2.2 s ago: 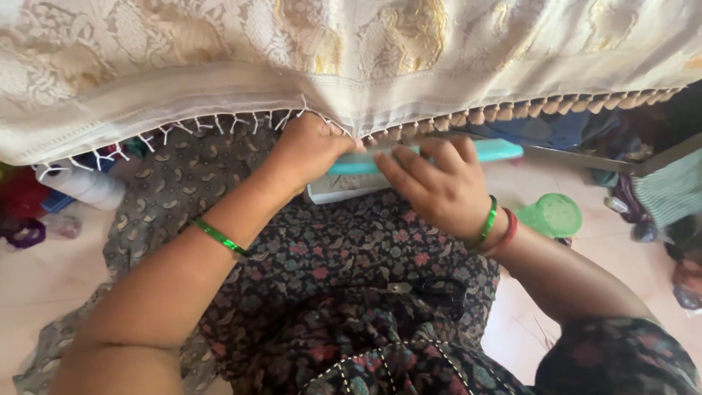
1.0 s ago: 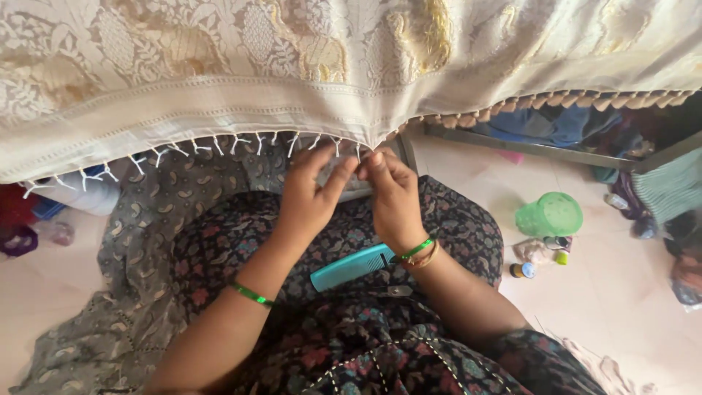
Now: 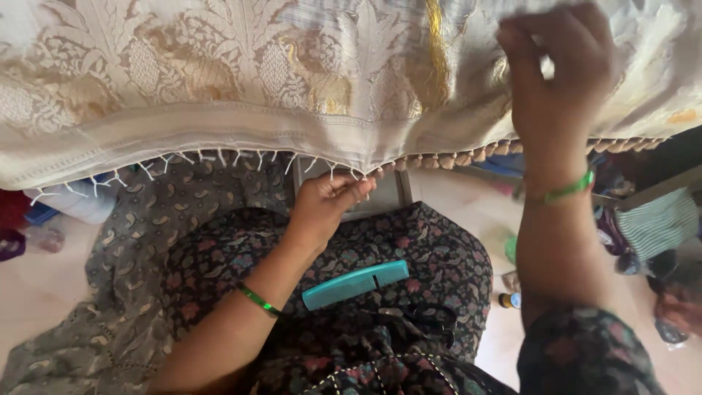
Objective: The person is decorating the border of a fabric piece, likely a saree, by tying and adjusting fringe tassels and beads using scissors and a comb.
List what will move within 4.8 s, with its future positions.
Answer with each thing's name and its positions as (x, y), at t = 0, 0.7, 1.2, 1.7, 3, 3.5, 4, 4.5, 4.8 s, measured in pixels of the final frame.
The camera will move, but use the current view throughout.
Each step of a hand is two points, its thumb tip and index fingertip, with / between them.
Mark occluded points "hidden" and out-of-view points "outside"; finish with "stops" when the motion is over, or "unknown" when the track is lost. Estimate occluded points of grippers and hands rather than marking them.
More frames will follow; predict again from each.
cream saree with tassel fringe: (353, 83) (344, 85) (341, 104) (349, 117) (351, 115) (352, 103) (328, 80) (341, 89) (346, 94)
thin gold thread: hidden (370, 199) (359, 198) (348, 197) (374, 214) (365, 186) (336, 161) (345, 179) (354, 181)
left hand: (367, 186)/(372, 186) (370, 187)/(374, 190) (345, 177)/(357, 176) (364, 193)/(370, 198) (353, 177)/(365, 179) (364, 194)/(365, 193) (335, 172)/(338, 160) (344, 184)/(345, 179) (347, 187)/(348, 182)
right hand: (514, 39)/(512, 45) (405, 201)/(397, 199) (521, 213)/(511, 209) (364, 242)/(345, 204) (400, 219)/(405, 196) (374, 165)/(364, 162) (323, 154)/(317, 154) (352, 172)/(345, 154) (368, 187)/(367, 173)

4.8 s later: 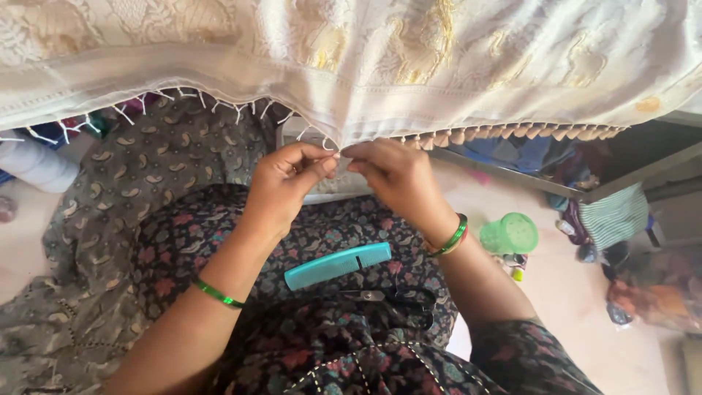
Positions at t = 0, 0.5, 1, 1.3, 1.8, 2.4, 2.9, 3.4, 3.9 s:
cream saree with tassel fringe: (335, 64) (340, 54) (337, 61) (339, 64) (340, 66) (341, 50) (343, 63) (337, 68) (337, 74)
left hand: (331, 165)/(333, 160) (323, 158)/(319, 151) (327, 157)/(327, 154) (327, 160)/(331, 152) (331, 161)/(333, 155) (315, 147)/(316, 147) (341, 160)/(342, 154) (337, 157)/(327, 149) (353, 169)/(339, 165)
right hand: (354, 165)/(354, 151) (327, 140)/(312, 133) (334, 146)/(330, 125) (341, 163)/(347, 141) (363, 171)/(354, 167) (320, 126)/(316, 118) (355, 152)/(358, 152) (352, 158)/(349, 157) (358, 158)/(356, 158)

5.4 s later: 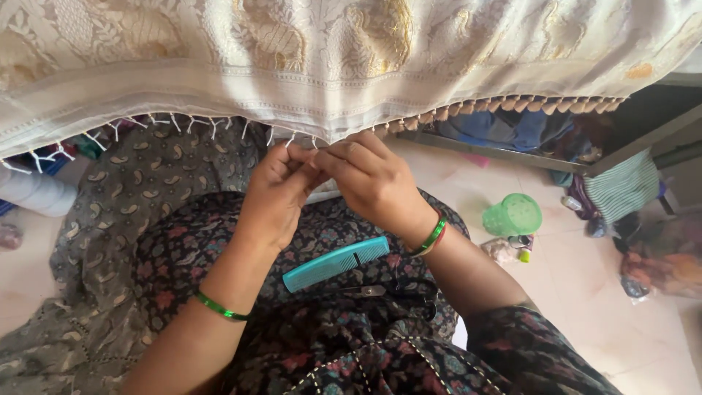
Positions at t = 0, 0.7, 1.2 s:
cream saree with tassel fringe: (318, 64) (322, 66) (304, 70)
left hand: (317, 162)/(313, 161) (334, 177)/(332, 171) (336, 182)/(336, 167)
right hand: (335, 166)/(320, 149) (347, 149)/(343, 144) (338, 171)/(340, 165)

